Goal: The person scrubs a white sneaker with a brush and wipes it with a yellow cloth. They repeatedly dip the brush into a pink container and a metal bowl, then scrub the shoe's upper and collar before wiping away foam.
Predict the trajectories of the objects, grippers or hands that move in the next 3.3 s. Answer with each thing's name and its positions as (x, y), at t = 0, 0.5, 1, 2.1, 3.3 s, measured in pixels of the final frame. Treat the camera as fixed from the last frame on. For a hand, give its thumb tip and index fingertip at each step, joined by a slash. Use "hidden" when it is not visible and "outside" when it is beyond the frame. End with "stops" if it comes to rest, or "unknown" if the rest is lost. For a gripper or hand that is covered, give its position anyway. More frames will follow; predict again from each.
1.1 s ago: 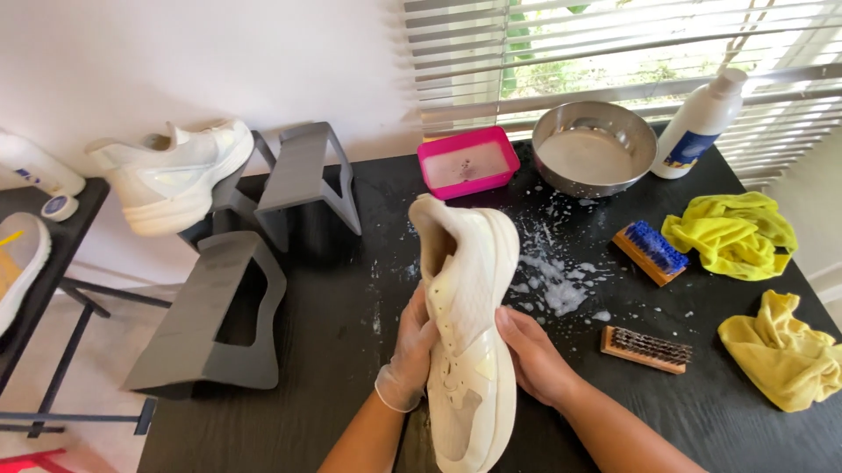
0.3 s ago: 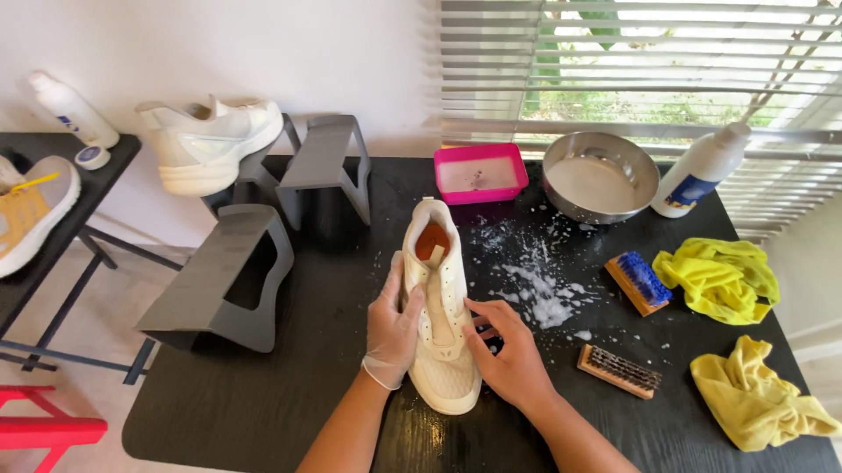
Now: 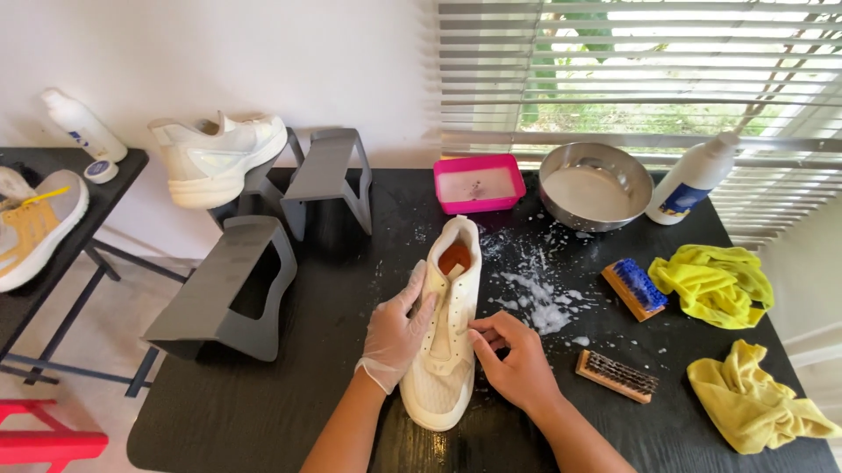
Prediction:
wooden brush with dark bristles: (616, 376) (616, 376) (610, 365) (581, 160) (586, 165)
left hand: (433, 294)/(422, 260) (406, 307)/(407, 281) (412, 308)/(413, 285) (402, 291)/(402, 268) (403, 293)/(404, 269)
right hand: (471, 334)/(466, 326) (614, 381)/(655, 337) (618, 381)/(640, 368) (575, 158)/(582, 167) (595, 174)/(587, 153)

